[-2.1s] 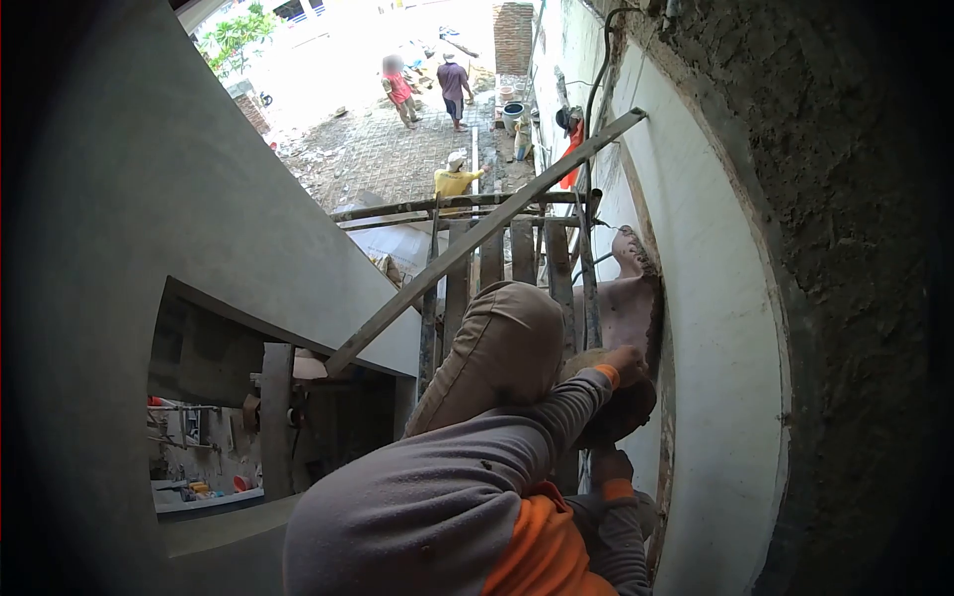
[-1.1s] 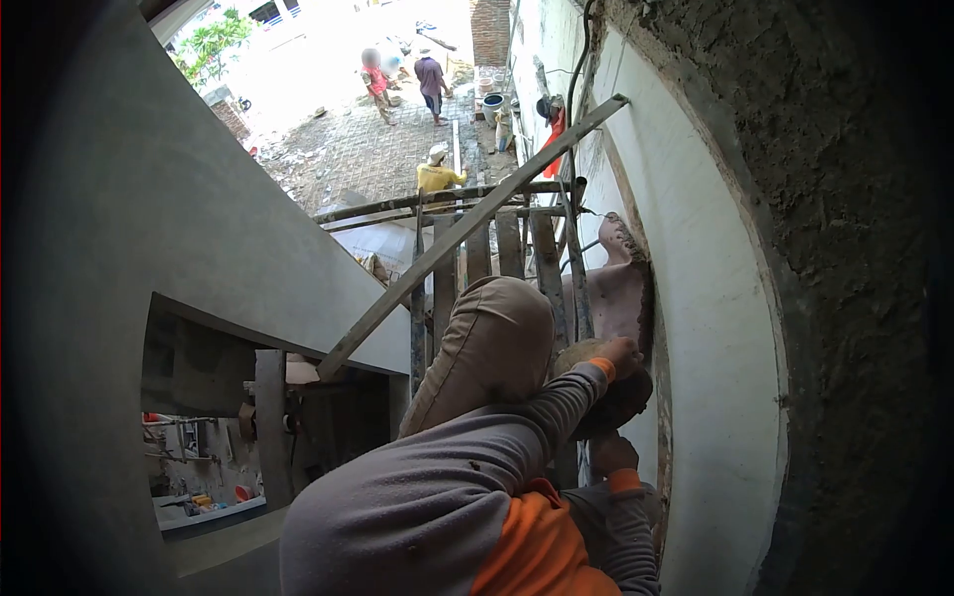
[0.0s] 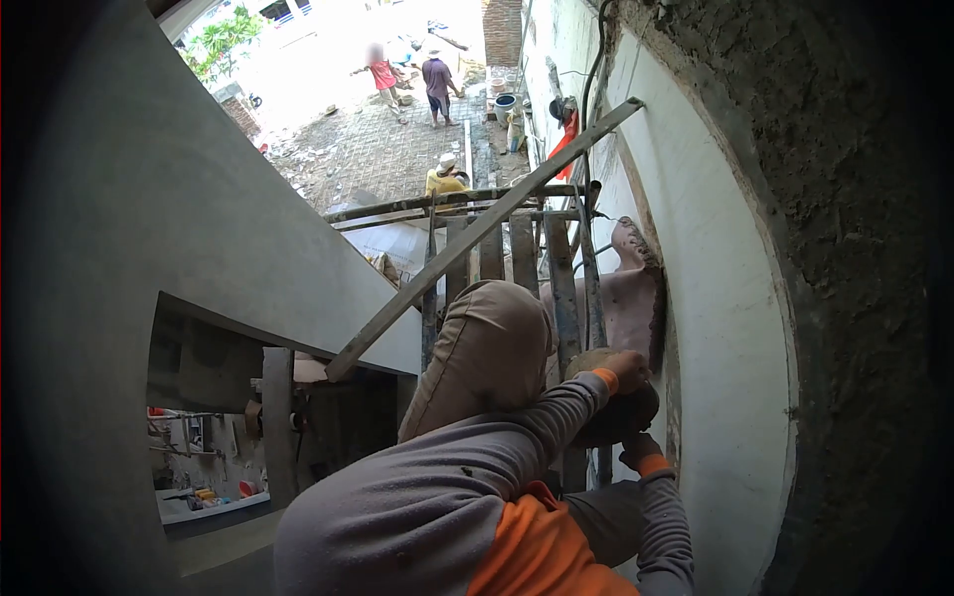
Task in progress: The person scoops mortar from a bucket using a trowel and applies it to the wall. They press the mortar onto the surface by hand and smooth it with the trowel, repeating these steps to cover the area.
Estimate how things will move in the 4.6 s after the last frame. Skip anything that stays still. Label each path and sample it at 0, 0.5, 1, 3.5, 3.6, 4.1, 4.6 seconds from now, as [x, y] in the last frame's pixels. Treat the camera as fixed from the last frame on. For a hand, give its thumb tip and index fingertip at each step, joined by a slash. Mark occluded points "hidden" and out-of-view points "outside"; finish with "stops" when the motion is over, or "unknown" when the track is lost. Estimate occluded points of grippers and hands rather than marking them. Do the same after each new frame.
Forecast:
mortar-stained dark red bucket: [613, 399] [613, 399] [615, 392] hidden [616, 406] [618, 407] [643, 418]
left hand: [648, 374]/[643, 373] [639, 355]/[632, 357] [629, 337]/[623, 340] unknown
right hand: [621, 452]/[622, 440] [584, 451]/[587, 436] [602, 463]/[600, 454] unknown

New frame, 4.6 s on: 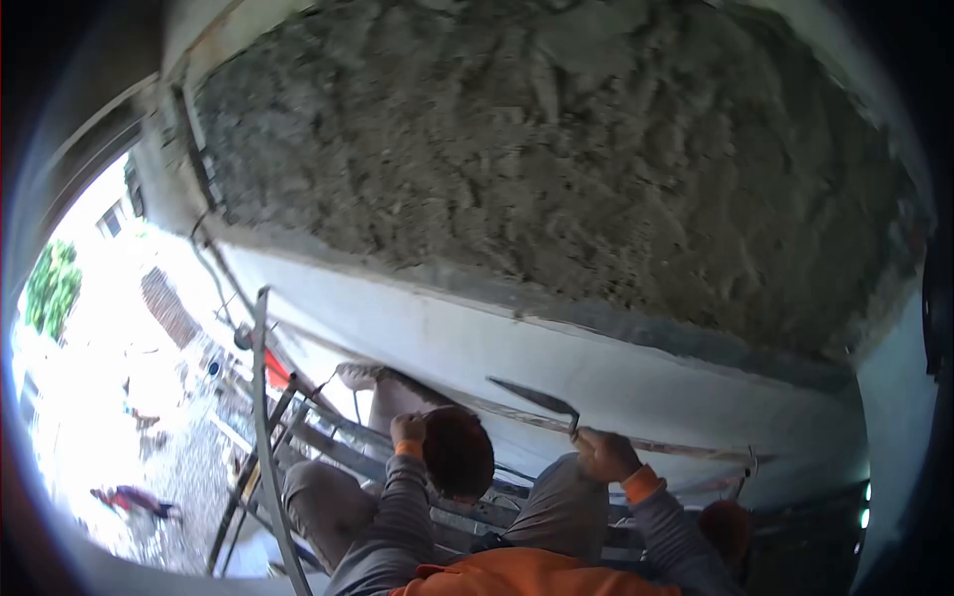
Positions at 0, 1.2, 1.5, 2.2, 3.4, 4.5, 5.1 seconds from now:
pointed trowel with wooden handle: [563, 413] hidden hidden hidden [548, 383] [737, 338] [663, 350]
mortar-stained dark red bucket: [456, 453] [401, 385] [386, 385] [371, 395] [411, 355] [419, 355] [341, 356]
left hand: [418, 411]/[416, 417] [375, 337]/[374, 334] [369, 335]/[370, 336] [388, 347]/[391, 350] [359, 322]/[361, 328] [349, 314]/[353, 320] [274, 333]/[275, 329]
right hand: [584, 450]/[580, 432] [464, 422]/[442, 396] [462, 429]/[434, 405] [446, 428]/[448, 426] [595, 419]/[558, 408] [689, 379]/[704, 366] [643, 398]/[653, 391]

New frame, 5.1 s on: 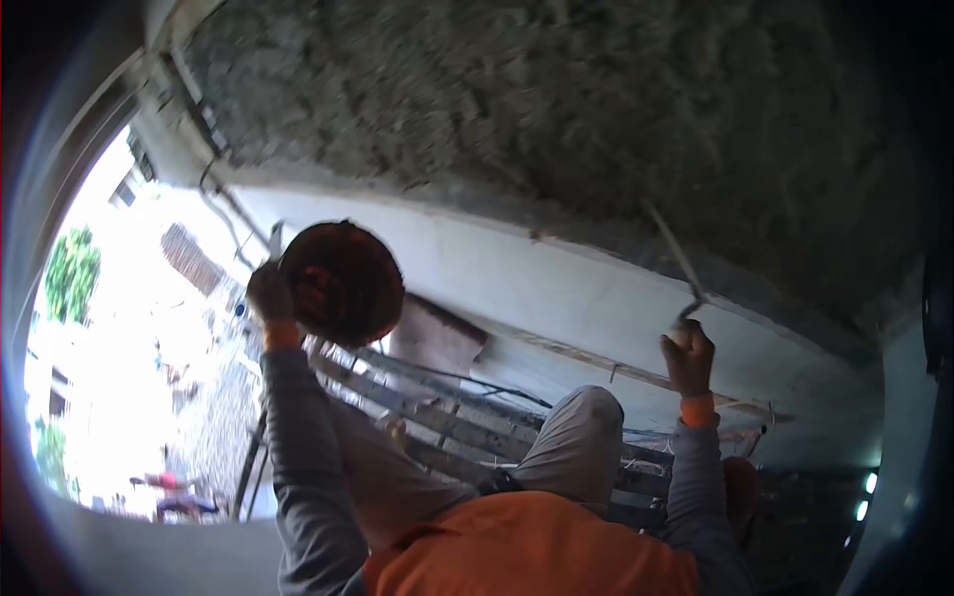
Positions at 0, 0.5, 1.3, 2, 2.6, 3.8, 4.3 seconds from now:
pointed trowel with wooden handle: [692, 286] [657, 324] [543, 342] [560, 371] [572, 377] [589, 382] [614, 386]
mortar-stained dark red bucket: [341, 285] [295, 371] [303, 418] [301, 407] stops
left hand: [274, 268]/[276, 264] [243, 380]/[253, 390] [286, 449]/[295, 461] [275, 308]/[242, 305] [607, 269]/[592, 205] stops
right hand: [667, 337]/[678, 331] [628, 370]/[634, 374] [537, 397]/[543, 395] [547, 410]/[553, 413] [555, 403]/[557, 410] [571, 403]/[566, 406] [592, 400]/[586, 403]

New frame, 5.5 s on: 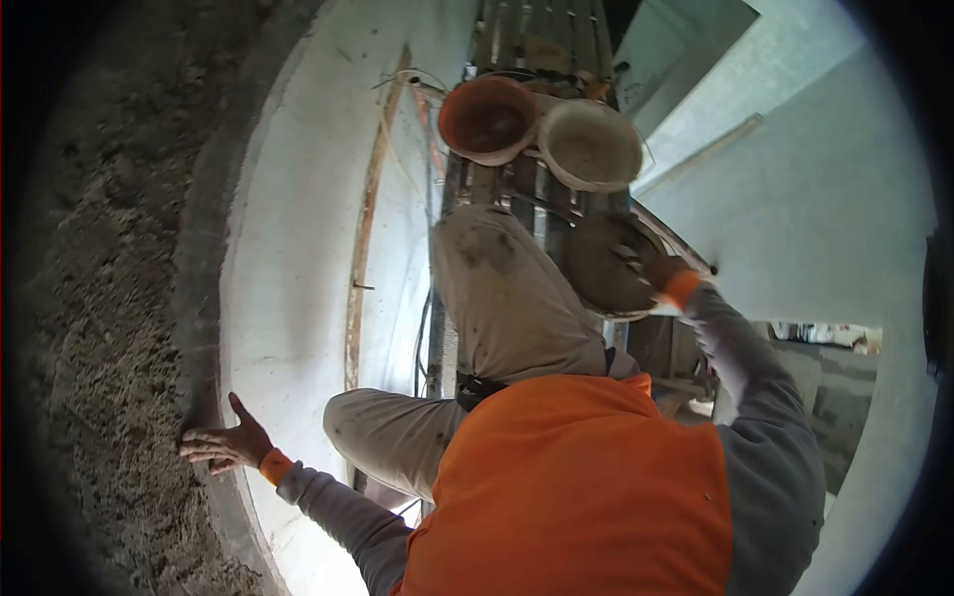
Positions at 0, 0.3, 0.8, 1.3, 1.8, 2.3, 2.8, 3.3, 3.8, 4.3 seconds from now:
pointed trowel with wooden handle: [635, 264] hidden hidden hidden hidden [639, 253] [648, 261] [643, 305] [643, 310] [662, 275]
left hand: [233, 391]/[183, 436] [237, 387]/[186, 431] [234, 405]/[184, 440] [237, 412]/[185, 446] [227, 396]/[185, 433] unknown
right hand: [656, 290]/[656, 282] [679, 280]/[679, 270] [444, 328]/[437, 323] [457, 329]/[453, 324] [662, 259]/[659, 253] [663, 277]/[648, 263] [675, 287]/[666, 280] [648, 306]/[653, 307] [645, 317]/[649, 321] [662, 302]/[672, 293]

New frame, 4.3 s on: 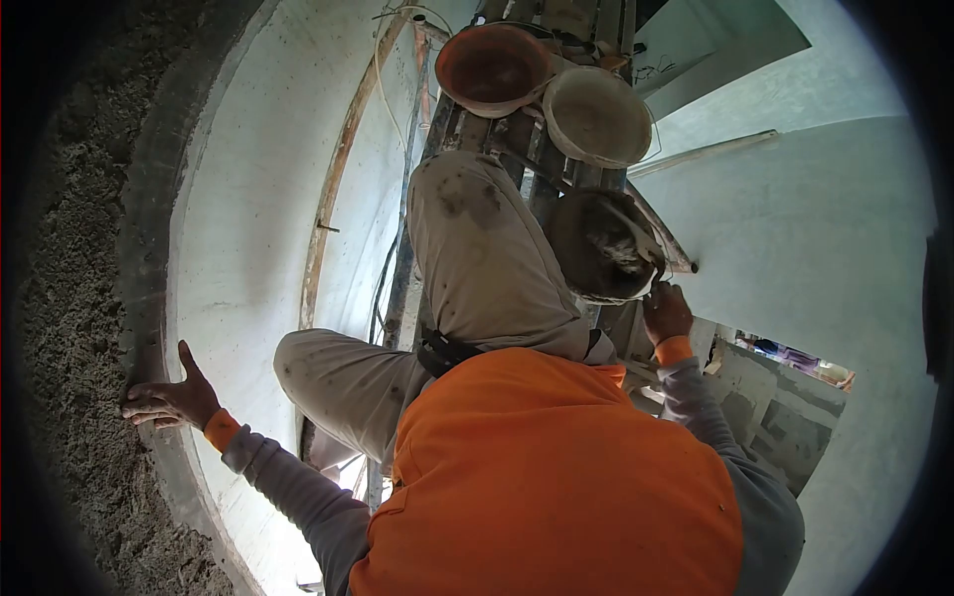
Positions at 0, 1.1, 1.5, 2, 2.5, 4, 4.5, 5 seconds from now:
pointed trowel with wooden handle: [651, 268] [628, 237] [636, 275] [656, 240] [655, 252] [619, 129] hidden outside
left hand: [182, 339]/[128, 393] [167, 355]/[122, 403] [169, 356]/[126, 403] [173, 347]/[126, 400] [181, 344]/[127, 397] [182, 360]/[124, 401] [189, 361]/[124, 397] unknown
right hand: [647, 296]/[659, 289] [648, 265]/[648, 266] [660, 301]/[659, 295] [664, 267]/[674, 262] [661, 279]/[662, 276] [642, 165]/[610, 143] outside outside

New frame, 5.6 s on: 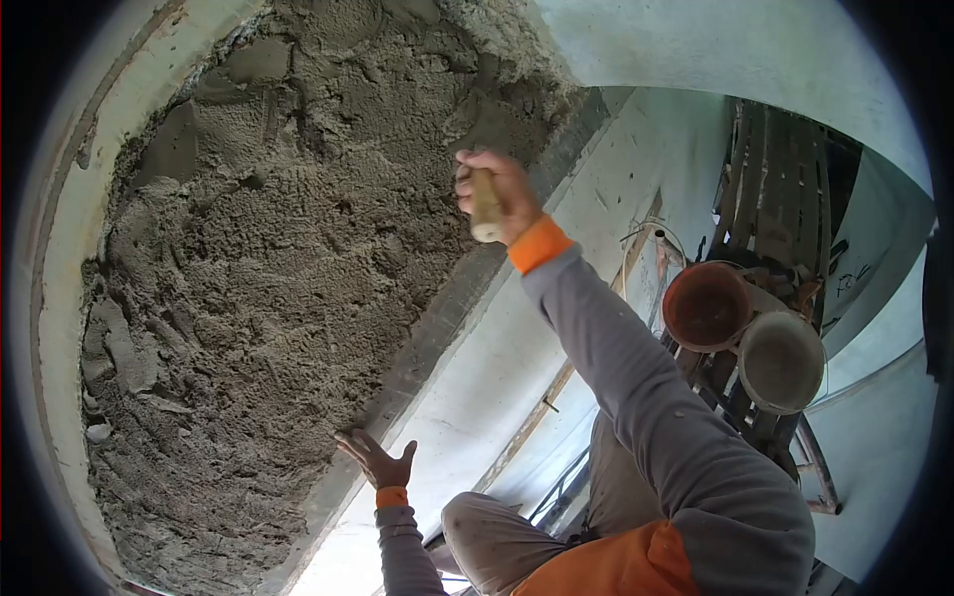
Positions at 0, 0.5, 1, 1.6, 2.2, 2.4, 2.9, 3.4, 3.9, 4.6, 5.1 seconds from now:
pointed trowel with wooden handle: [483, 167] [601, 128] [656, 297] [752, 528] [775, 516] [793, 500] [756, 516] [797, 499] [763, 500] [741, 541] [677, 425]
right hand: [470, 161]/[468, 163] [564, 159]/[577, 153] [660, 369]/[660, 356] [749, 543]/[759, 542] [776, 541]/[783, 535] [792, 525]/[796, 523] [758, 544]/[761, 542] [799, 527]/[805, 523] [752, 518]/[759, 517] [739, 553]/[737, 559] [684, 463]/[676, 445]

